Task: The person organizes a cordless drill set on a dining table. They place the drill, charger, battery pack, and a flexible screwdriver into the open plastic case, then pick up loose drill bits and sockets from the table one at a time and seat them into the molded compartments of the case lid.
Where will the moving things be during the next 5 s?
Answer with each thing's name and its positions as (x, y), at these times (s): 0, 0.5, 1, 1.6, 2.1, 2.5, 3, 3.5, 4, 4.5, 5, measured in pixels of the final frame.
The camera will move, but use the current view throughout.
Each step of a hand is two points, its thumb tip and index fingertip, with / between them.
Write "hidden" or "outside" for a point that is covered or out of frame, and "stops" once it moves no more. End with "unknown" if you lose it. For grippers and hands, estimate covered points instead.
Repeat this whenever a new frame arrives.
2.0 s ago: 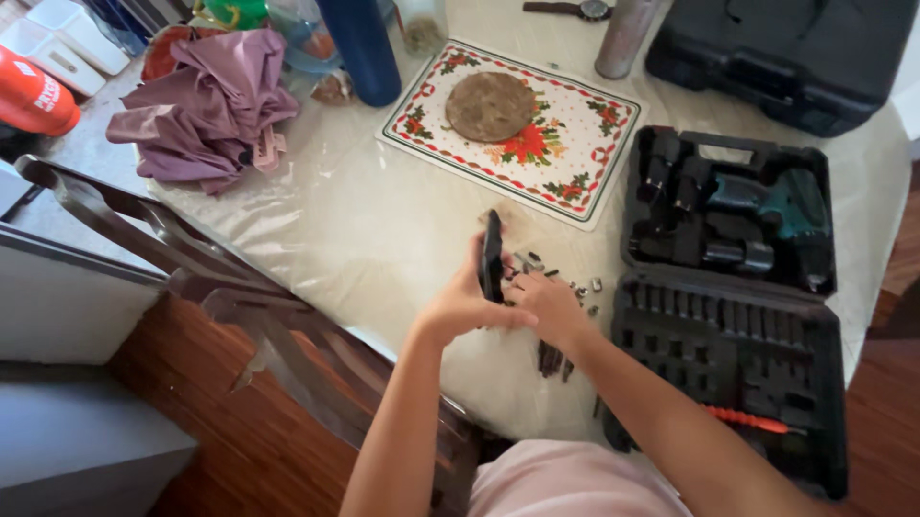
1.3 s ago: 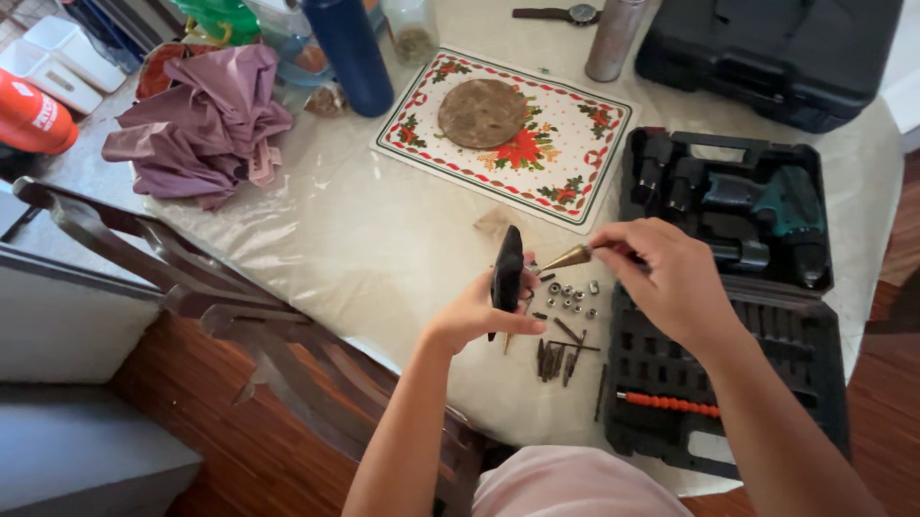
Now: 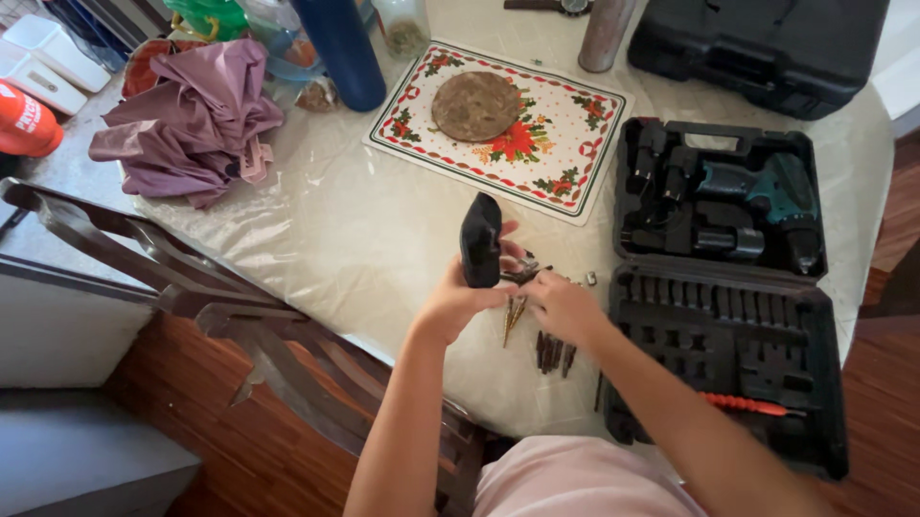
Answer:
black fabric pouch: (480, 241) (483, 237) (514, 255) (518, 254) (508, 250) (497, 241) (504, 244) (533, 266) (543, 271) (516, 254) (502, 248)
medium gold step drill bit: (517, 307) (542, 295) (543, 258) hidden hidden hidden hidden hidden hidden hidden hidden
slim gold step drill bit: (507, 325) (507, 325) (507, 325) (507, 325) (507, 325) (505, 330) (568, 279) (579, 302) hidden hidden hidden
left hand: (502, 299)/(511, 229) (497, 301)/(503, 223) (516, 313)/(529, 239) (521, 313)/(532, 250) (515, 309)/(526, 243) (514, 300)/(518, 224) (516, 308)/(522, 233) (534, 319)/(545, 253) (542, 326)/(555, 262) (526, 306)/(532, 239) (521, 308)/(526, 234)
right hand: (532, 307)/(516, 294) (547, 296)/(543, 288) (557, 264)/(563, 248) (548, 264)/(539, 248) (547, 248)/(546, 241) (528, 322)/(507, 315) (563, 284)/(561, 278) (597, 305)/(588, 284) (568, 299)/(569, 289) (556, 301)/(556, 294) (541, 381)/(540, 382)

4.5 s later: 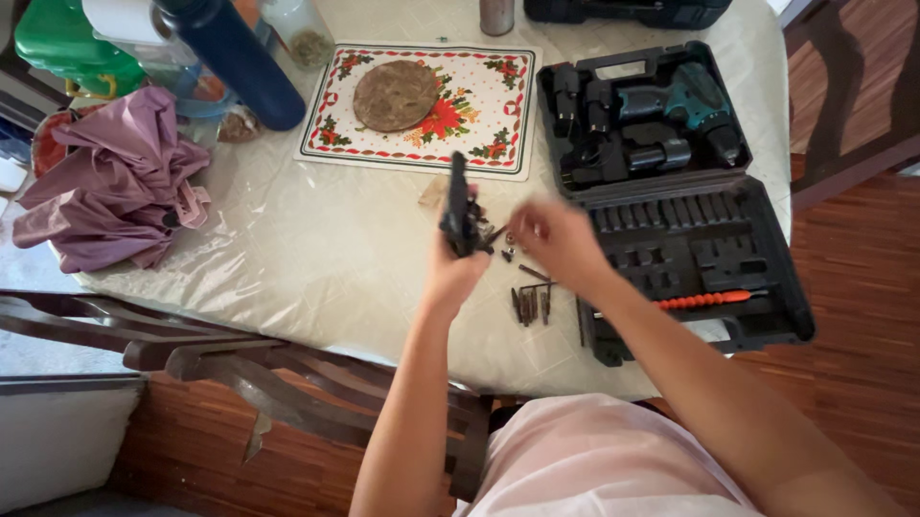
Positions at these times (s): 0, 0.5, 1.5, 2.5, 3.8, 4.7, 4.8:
black fabric pouch: (460, 208) (444, 203) (459, 210) (444, 214) (491, 244) (637, 143) (653, 122)
left hand: (483, 255)/(471, 190) (477, 255)/(463, 184) (483, 265)/(474, 191) (471, 266)/(469, 189) (498, 234)/(490, 223) (640, 150)/(625, 118) (654, 129)/(647, 97)
right hand: (509, 242)/(507, 235) (520, 327)/(520, 329) (504, 208)/(502, 194) (489, 228)/(491, 186) (540, 221)/(516, 226) (689, 202)/(683, 192) (707, 209)/(704, 200)

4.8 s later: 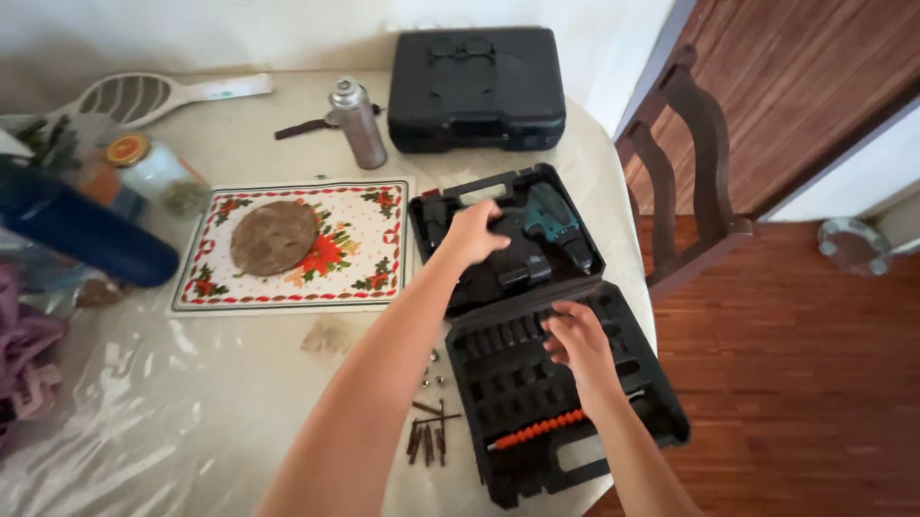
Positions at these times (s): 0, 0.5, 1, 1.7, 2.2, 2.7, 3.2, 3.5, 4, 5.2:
chrome socket: hidden hidden hidden hidden hidden hidden hidden (532, 363) (526, 376) (515, 356)
left hand: (507, 241)/(496, 213) (512, 255)/(513, 224) (488, 253)/(491, 227) (419, 385)/(425, 376) (381, 398)/(383, 391) (399, 362)/(393, 360) (530, 354)/(523, 347) (523, 357)/(524, 351) (501, 411)/(502, 394) (348, 374)/(331, 349)
right hand: (556, 321)/(555, 309) (606, 336)/(607, 329) (563, 345)/(563, 334) (532, 412)/(528, 399) (541, 422)/(535, 407) (541, 405)/(536, 390) (538, 366)/(532, 347) (534, 374)/(539, 360) (532, 385)/(527, 368) (517, 369)/(518, 350)

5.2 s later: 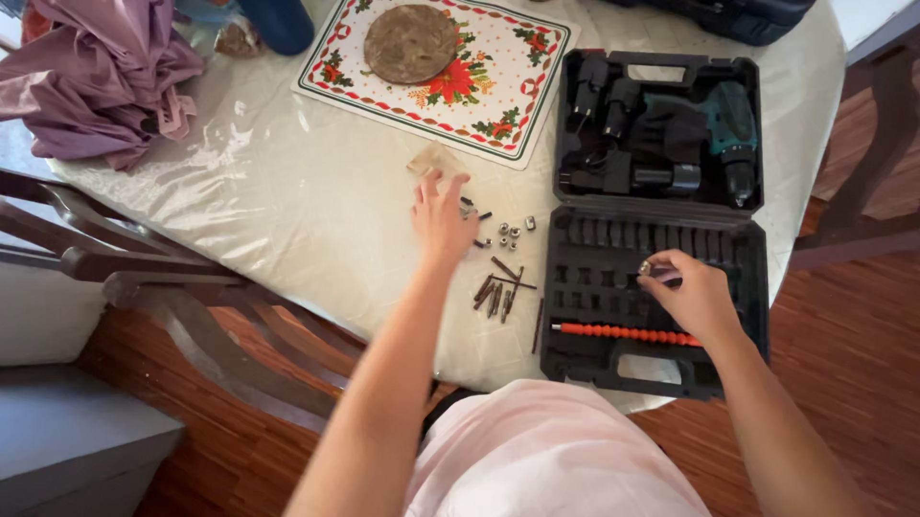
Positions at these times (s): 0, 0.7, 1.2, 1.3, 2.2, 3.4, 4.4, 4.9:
chrome socket: (645, 269) (649, 283) (643, 283) (646, 286) hidden (651, 287) (655, 285) (644, 290)
small clear plastic bag: (434, 162) (431, 156) (430, 143) (434, 144) (482, 169) stops
left hand: (469, 215)/(464, 183) (439, 176)/(444, 166) (423, 151)/(420, 147) (422, 151)/(421, 148) (637, 298)/(640, 278) (645, 296)/(642, 285) (623, 307)/(634, 267) (617, 290)/(626, 257)
right hand: (642, 283)/(651, 264) (645, 295)/(651, 278) (645, 293)/(648, 274) (649, 300)/(652, 277) (650, 302)/(654, 283) (660, 299)/(660, 287) (652, 291)/(655, 278) (647, 298)/(645, 288)

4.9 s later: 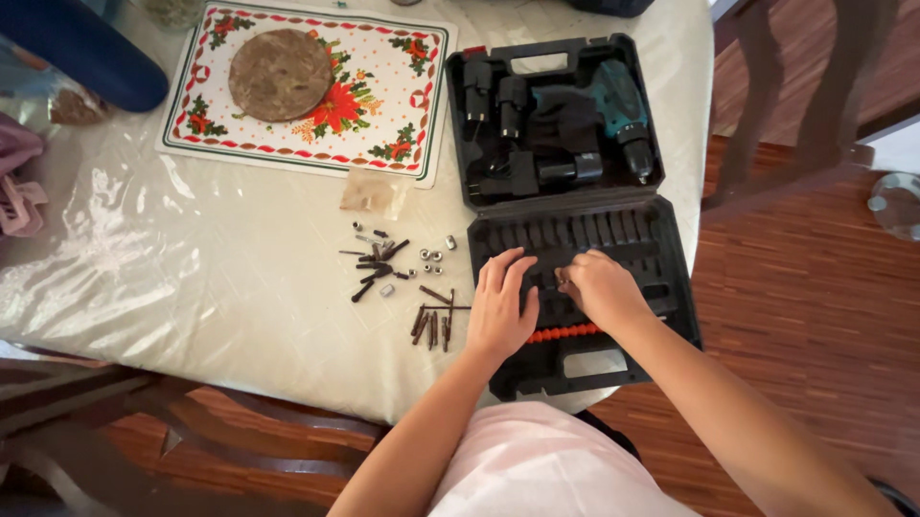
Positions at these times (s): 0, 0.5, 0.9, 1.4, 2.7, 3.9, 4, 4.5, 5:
thin dark drill bit: (447, 306) (447, 306) (447, 306) (467, 316) (658, 233) hidden hidden hidden hidden
left hand: (532, 289)/(532, 257) (530, 294)/(531, 263) (438, 229)/(420, 206) (456, 313)/(453, 303) (498, 307)/(498, 304) (514, 318)/(511, 316) (515, 318)/(510, 315) (425, 293)/(441, 283) (445, 277)/(439, 264)
right hand: (564, 286)/(560, 277) (573, 286)/(561, 254) (578, 315)/(560, 284) (612, 319)/(605, 305) (652, 243)/(649, 226) (640, 239)/(633, 233) (637, 244)/(632, 233) (643, 242)/(651, 212) (563, 319)/(558, 300)

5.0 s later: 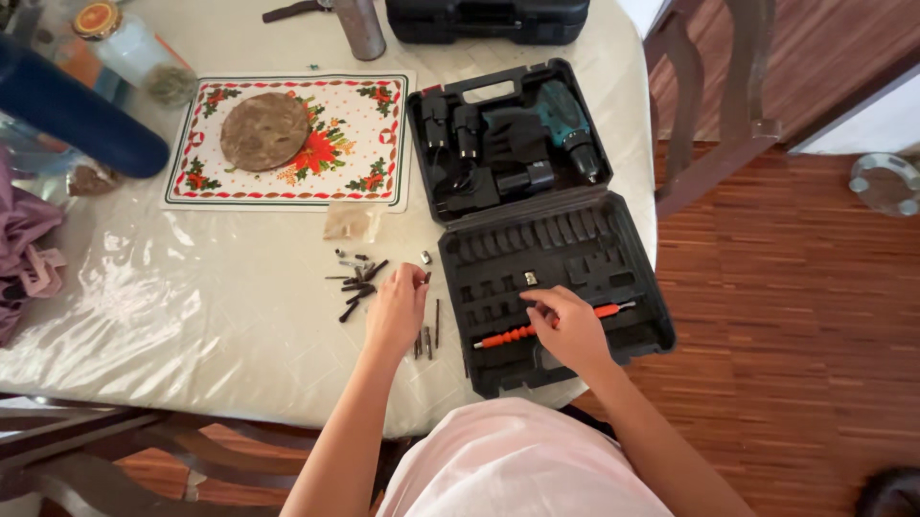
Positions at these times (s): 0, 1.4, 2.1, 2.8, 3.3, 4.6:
long dark drill bit: (437, 322) (599, 222) (585, 216) hidden hidden hidden
thick dark drill bit: (414, 308) (414, 308) (414, 308) (414, 308) hidden (578, 235)
left hand: (426, 289)/(419, 279) (520, 277)/(520, 269) (457, 289)/(464, 284) (460, 346)/(442, 337) (447, 330)/(427, 326) (448, 309)/(445, 281)
right hand: (533, 314)/(527, 297) (600, 247)/(603, 225) (589, 254)/(587, 227) (592, 260)/(595, 239) (565, 303)/(563, 284) (579, 247)/(582, 229)

